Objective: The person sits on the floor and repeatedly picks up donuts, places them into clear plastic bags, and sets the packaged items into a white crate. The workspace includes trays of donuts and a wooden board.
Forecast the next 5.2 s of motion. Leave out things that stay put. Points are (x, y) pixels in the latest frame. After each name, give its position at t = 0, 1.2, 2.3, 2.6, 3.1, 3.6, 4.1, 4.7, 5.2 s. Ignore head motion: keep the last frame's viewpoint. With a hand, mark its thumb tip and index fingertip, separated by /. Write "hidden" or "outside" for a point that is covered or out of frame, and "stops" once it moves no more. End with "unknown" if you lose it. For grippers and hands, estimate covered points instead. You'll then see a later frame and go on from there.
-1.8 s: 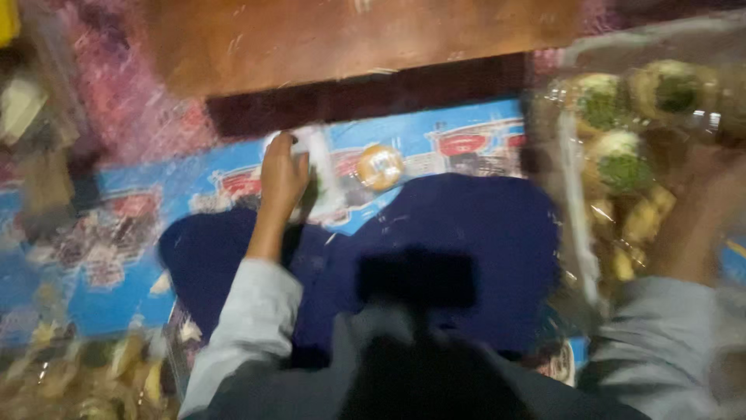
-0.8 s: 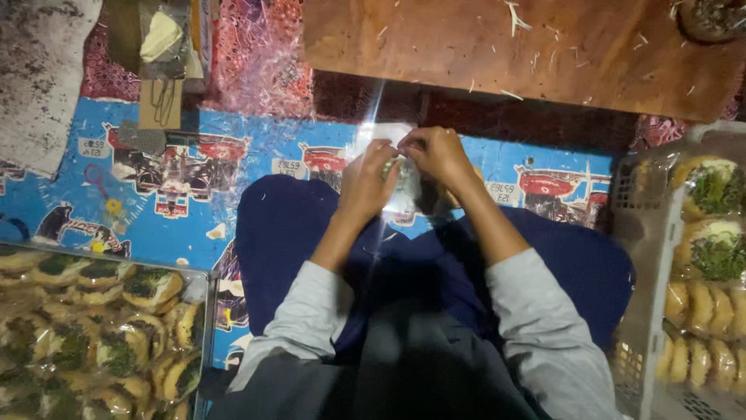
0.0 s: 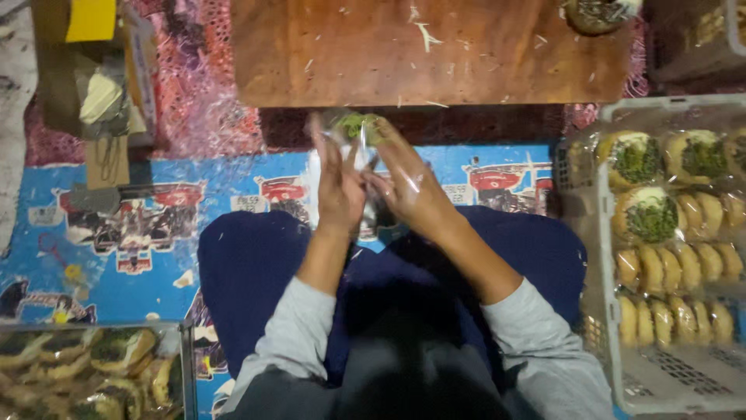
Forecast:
chocolate and cheese donut: (600, 12) (397, 120) (386, 137) (388, 146) (294, 226) (251, 323) (245, 318) (239, 295) (268, 294)
clear plastic bag with green logo: (356, 140) (355, 102) (376, 130) (380, 137) (298, 218) (265, 306) (264, 300) (260, 277) (280, 286)
left hand: (343, 151)/(330, 120) (326, 105)/(344, 85) (388, 155)/(412, 132) (402, 201)/(372, 183) (332, 266)/(322, 250) (243, 281)/(247, 270) (233, 294)/(236, 283) (249, 295)/(248, 285) (228, 278)/(244, 269)
right hand: (370, 177)/(373, 133) (399, 161)/(429, 98) (401, 177)/(422, 131) (400, 180)/(423, 140) (346, 229)/(336, 193) (261, 289)/(246, 281) (315, 236)/(302, 218) (328, 275)/(332, 227) (301, 249)/(292, 234)

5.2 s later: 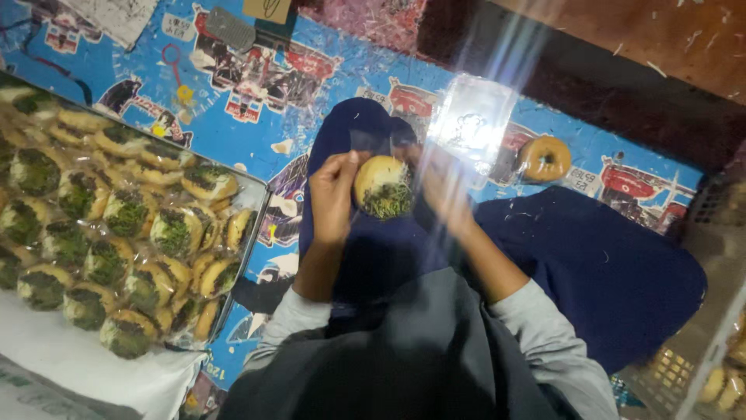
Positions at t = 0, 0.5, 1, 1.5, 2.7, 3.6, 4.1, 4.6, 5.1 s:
bagged ring donut: (544, 160) (544, 160) (544, 164) (599, 132) outside stops
chocolate and cheese donut: (384, 187) (397, 144) (554, 149) (608, 153) hidden hidden hidden hidden hidden
clear plastic bag with green logo: (384, 187) (397, 144) (554, 149) (608, 153) hidden hidden hidden hidden hidden
chocolate and cheese donut: hidden hidden hidden hidden outside outside outside outside (470, 34)
clear plastic bag with green logo: hidden hidden hidden hidden (477, 127) (589, 62) (442, 24) (421, 24) (412, 10)
left hand: (349, 154)/(363, 154) (378, 159)/(375, 166) (548, 150)/(539, 145) (591, 167)/(614, 120) (471, 106)/(475, 98) (553, 98)/(562, 80) (427, 4)/outside (377, 21)/outside (390, 17)/outside
right hand: (420, 159)/(411, 142) (434, 165)/(442, 148) (559, 142)/(573, 151) (631, 137)/(611, 139) (645, 138)/(694, 112) (553, 88)/(576, 50) outside outside (469, 74)/(511, 14)

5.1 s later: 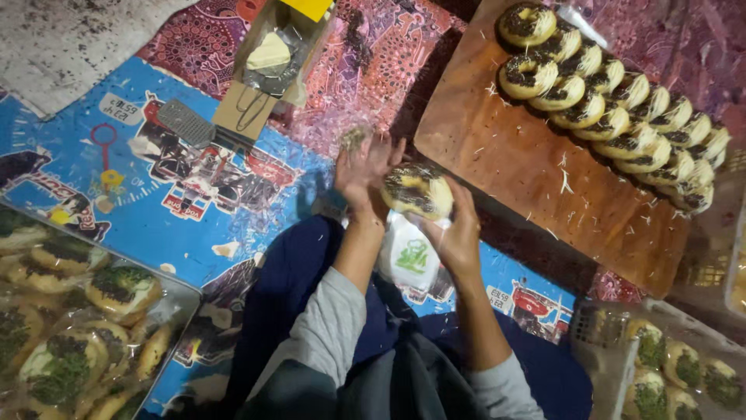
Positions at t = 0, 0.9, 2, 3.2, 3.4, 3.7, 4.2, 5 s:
chocolate and cheese donut: (417, 191) (434, 192) (346, 325) (331, 339) (351, 286) (354, 278) (465, 268) (460, 282)
clear plastic bag with green logo: (364, 152) (425, 191) (342, 318) (332, 334) (351, 287) (354, 278) (465, 268) (460, 282)
left hand: (344, 153)/(361, 137) (439, 228)/(416, 201) (328, 286)/(329, 276) (318, 284)/(322, 293) (308, 279)/(309, 285) (320, 284)/(316, 293) (422, 225)/(426, 214) (436, 228)/(430, 198)
right hand: (412, 217)/(446, 179) (441, 208)/(465, 179) (351, 280)/(346, 258) (367, 298)/(362, 299) (392, 279)/(386, 287) (386, 287)/(384, 286) (480, 259)/(475, 259) (442, 225)/(440, 217)

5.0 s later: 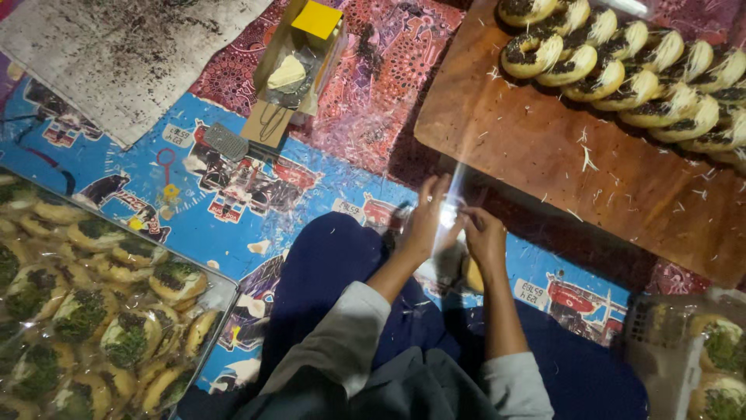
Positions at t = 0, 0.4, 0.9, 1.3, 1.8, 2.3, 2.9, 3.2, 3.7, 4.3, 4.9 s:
chocolate and cheese donut: (530, 55) (530, 55) (530, 55) (536, 65) (421, 181) (428, 170) (360, 243) (340, 286) (339, 293) (340, 269) (346, 304)
clear plastic bag with green logo: (441, 233) (444, 245) (435, 194) (397, 168) (402, 168) (426, 166) (364, 239) (347, 276) (344, 280) (347, 264) (351, 296)
left hand: (454, 217)/(444, 186) (456, 212)/(452, 206) (421, 171)/(417, 162) (359, 156)/(380, 153) (364, 161)/(389, 148) (446, 217)/(404, 188) (369, 261)/(372, 254) (329, 261)/(330, 249) (335, 259)/(338, 250) (339, 268)/(340, 252) (321, 253)/(339, 259)
right hand: (464, 217)/(463, 210) (466, 223)/(464, 207) (460, 209)/(454, 194) (533, 92)/(574, 47) (426, 212)/(459, 171) (431, 190)/(465, 156) (398, 255)/(399, 230) (367, 261)/(370, 261) (352, 278)/(338, 260) (391, 294)/(398, 247) (388, 262)/(393, 247)

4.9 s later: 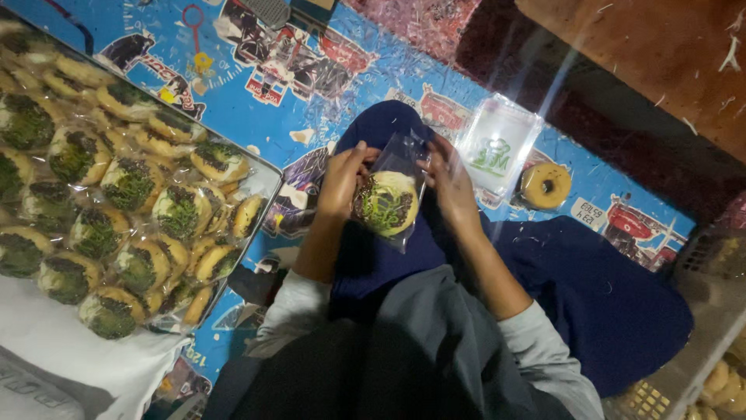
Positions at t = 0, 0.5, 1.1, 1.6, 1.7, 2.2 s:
chocolate and cheese donut: (544, 186) (544, 186) (544, 186) (537, 204) (538, 200) (660, 233)
clear plastic bag with green logo: (544, 186) (544, 186) (544, 186) (537, 204) (538, 200) (660, 233)
chocolate and cheese donut: (387, 202) (403, 164) (474, 169) (546, 182) (557, 188) (663, 248)
clear plastic bag with green logo: (389, 195) (402, 165) (468, 170) (535, 183) (545, 189) (632, 243)
left hand: (359, 146)/(377, 156) (362, 156)/(367, 164) (446, 178)/(441, 179) (537, 191)/(528, 191) (542, 187)/(533, 178) (594, 238)/(626, 206)
right hand: (435, 161)/(438, 146) (454, 146)/(448, 161) (500, 165)/(503, 153) (558, 176)/(573, 167) (579, 173)/(578, 166) (681, 256)/(661, 233)

